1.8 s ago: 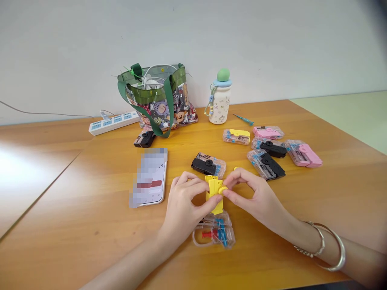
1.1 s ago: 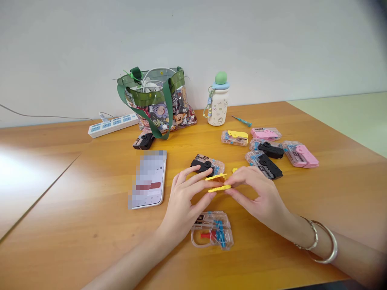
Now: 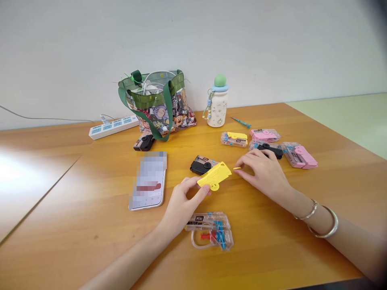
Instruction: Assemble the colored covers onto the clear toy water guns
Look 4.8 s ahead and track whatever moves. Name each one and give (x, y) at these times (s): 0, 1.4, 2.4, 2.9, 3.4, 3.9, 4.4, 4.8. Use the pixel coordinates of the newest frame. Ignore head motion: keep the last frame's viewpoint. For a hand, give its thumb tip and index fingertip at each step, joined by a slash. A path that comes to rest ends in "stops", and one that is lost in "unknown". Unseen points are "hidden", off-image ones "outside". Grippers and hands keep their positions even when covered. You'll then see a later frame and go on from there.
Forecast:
yellow plastic gun cover: (215, 176) (218, 179) (220, 181) (232, 171) (236, 156) (242, 160) (228, 180) (226, 187)
clear water gun with yellow end cap: (213, 229) (213, 229) (213, 229) (213, 229) (219, 230) (211, 177) (207, 178) (207, 181)
small yellow disc cap: (237, 168) (221, 194) (220, 194) (230, 181) (229, 156) (238, 158) (220, 182) (218, 190)
left hand: (208, 186)/(212, 190) (219, 193)/(217, 203) (215, 195)/(210, 205) (212, 194)/(216, 187) (221, 243)/(225, 216) (210, 169)/(213, 167) (206, 171)/(209, 166) (207, 173)/(211, 167)
right hand: (237, 167)/(239, 170) (225, 196)/(219, 193) (221, 194)/(216, 198) (236, 168)/(238, 169) (239, 167)/(231, 161) (236, 166)/(235, 166) (222, 186)/(218, 181) (220, 193)/(216, 179)

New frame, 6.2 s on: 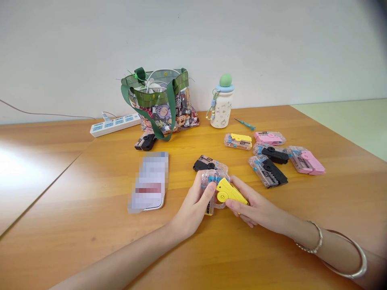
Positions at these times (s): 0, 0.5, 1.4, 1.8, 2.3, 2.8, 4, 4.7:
yellow plastic gun cover: (231, 193) (239, 186) (241, 183) (238, 176) (230, 182) (234, 187) (228, 183) (210, 141)
clear water gun with yellow end cap: (213, 189) (223, 185) (223, 205) (224, 198) (216, 183) (216, 187) (215, 178) (204, 142)
small yellow disc cap: (223, 196) (231, 189) (241, 191) (239, 183) (218, 182) (222, 187) (215, 179) (206, 140)
left hand: (215, 180)/(220, 177) (220, 185)/(225, 173) (225, 196)/(224, 176) (222, 188)/(219, 172) (215, 182)/(206, 166) (219, 189)/(209, 167) (215, 180)/(207, 166) (223, 205)/(234, 208)
right hand: (225, 198)/(218, 177) (232, 185)/(222, 174) (240, 174)/(234, 168) (251, 168)/(239, 162) (226, 207)/(231, 171) (238, 211)/(230, 176) (231, 209)/(226, 171) (213, 137)/(214, 134)

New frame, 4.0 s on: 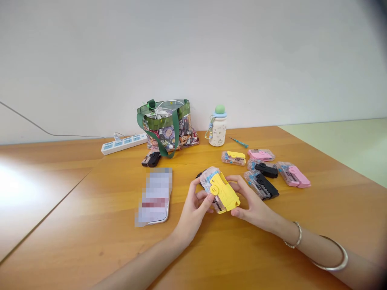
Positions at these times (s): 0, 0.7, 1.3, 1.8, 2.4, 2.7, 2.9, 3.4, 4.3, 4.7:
yellow plastic gun cover: (225, 193) (209, 158) (212, 159) stops
clear water gun with yellow end cap: (214, 188) (204, 158) (207, 160) stops
small yellow disc cap: (215, 190) (206, 157) hidden hidden hidden hidden hidden hidden hidden hidden
pink plastic gun cover: (299, 176) (299, 176) (299, 176) (296, 171) (290, 155) (230, 184) (222, 194) (224, 184) (229, 197) (230, 197)
clear water gun with pink end cap: (289, 175) (289, 175) (289, 175) (287, 168) (280, 154) (220, 184) (210, 194) (213, 201) (212, 212) (212, 212)
small pink disc cap: (293, 170) (293, 170) (293, 170) (289, 164) (282, 156) (221, 186) (214, 197) (224, 190) (226, 203) (226, 207)
left hand: (214, 191)/(207, 180) (223, 216)/(232, 218) (216, 210)/(230, 215) (220, 217)/(234, 202) (220, 211)/(232, 208) (216, 199)/(212, 183) (218, 198)/(205, 176) (219, 197)/(212, 179) (218, 203)/(216, 189) (217, 208)/(214, 190)
right hand: (228, 215)/(223, 183) (212, 155)/(213, 152) (239, 155)/(237, 153) (282, 175)/(286, 165) (281, 163)/(276, 152) (226, 193)/(225, 180) (219, 202)/(220, 184) (227, 188)/(225, 178) (225, 203)/(223, 191) (221, 204)/(220, 197)

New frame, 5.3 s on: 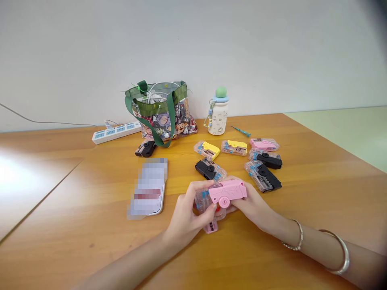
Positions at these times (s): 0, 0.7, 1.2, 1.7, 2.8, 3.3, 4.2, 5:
pink plastic gun cover: (228, 192) (228, 189) (226, 189) (230, 187) (243, 182) (239, 181) (213, 183) (202, 178)
clear water gun with pink end cap: (208, 207) (209, 211) (207, 209) (209, 204) (212, 203) (209, 211) (204, 215) (204, 215)
small pink disc cap: (224, 201) (227, 196) (225, 195) (227, 193) (238, 189) (233, 188) (217, 194) hidden
left hand: (214, 203)/(213, 186) (216, 197)/(215, 182) (214, 193)/(213, 182) (213, 190)/(211, 178) (216, 195)/(210, 187) (213, 204)/(214, 190) (213, 191)/(214, 203) (202, 187)/(199, 203)
right hand: (221, 195)/(218, 190) (228, 189)/(224, 183) (226, 191)/(222, 181) (227, 187)/(226, 178) (230, 185)/(235, 182) (228, 186)/(231, 178) (222, 197)/(221, 190) (213, 186)/(213, 185)

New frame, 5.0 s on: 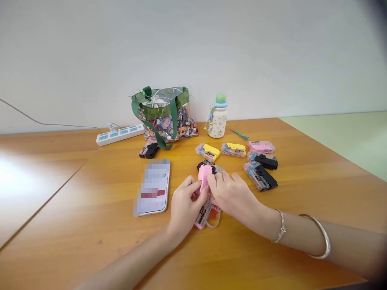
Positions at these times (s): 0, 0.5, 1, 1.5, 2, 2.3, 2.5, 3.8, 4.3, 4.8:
pink plastic gun cover: (205, 176) (204, 176) (208, 177) (225, 194) (219, 199) (214, 201) (212, 200) (209, 188) (211, 190) (214, 196)
small pink disc cap: hidden hidden hidden hidden (223, 192) (221, 197) (218, 194) (232, 193) (233, 192) (230, 189)
left hand: (205, 185)/(202, 200) (202, 182)/(202, 198) (208, 186)/(208, 198) (214, 195)/(221, 199) (218, 199)/(224, 199) (217, 200)/(223, 197) (215, 198)/(220, 195) (211, 187)/(215, 189) (214, 189)/(217, 190) (218, 195)/(219, 197)
right hand: (215, 184)/(215, 184) (211, 181)/(210, 180) (231, 179)/(232, 183) (230, 191)/(220, 184) (227, 196)/(222, 195) (225, 196)/(224, 194) (221, 193)/(223, 193) (234, 183)/(235, 184) (233, 189)/(233, 193) (233, 193)/(229, 191)

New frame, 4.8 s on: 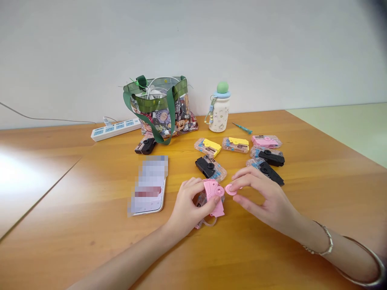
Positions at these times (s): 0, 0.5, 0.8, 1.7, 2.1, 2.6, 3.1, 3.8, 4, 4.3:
pink plastic gun cover: (213, 197) (215, 197) (217, 200) (215, 199) (214, 197) (218, 198) (225, 203) stops
small pink disc cap: (239, 186) (239, 186) (239, 186) (239, 186) (239, 186) (240, 178) (235, 194) (237, 199) (236, 199) (235, 202)
small pink disc cap: (231, 189) (229, 194) (224, 197) (222, 200) (221, 194) (226, 200) (231, 212) hidden hidden hidden
left hand: (217, 196)/(219, 197) (219, 197)/(218, 199) (224, 201)/(220, 198) (219, 202)/(221, 200) (219, 195)/(221, 197) (221, 201)/(224, 199) (215, 200)/(220, 207) (222, 206)/(217, 211) (223, 208)/(217, 210) (225, 214)/(217, 213)
right hand: (234, 194)/(230, 192) (229, 193)/(231, 194) (224, 195)/(227, 197) (224, 201)/(224, 203) (238, 182)/(238, 180) (239, 175)/(241, 179) (233, 189)/(232, 191) (230, 195)/(230, 195) (229, 195)/(230, 197) (227, 200)/(228, 197)

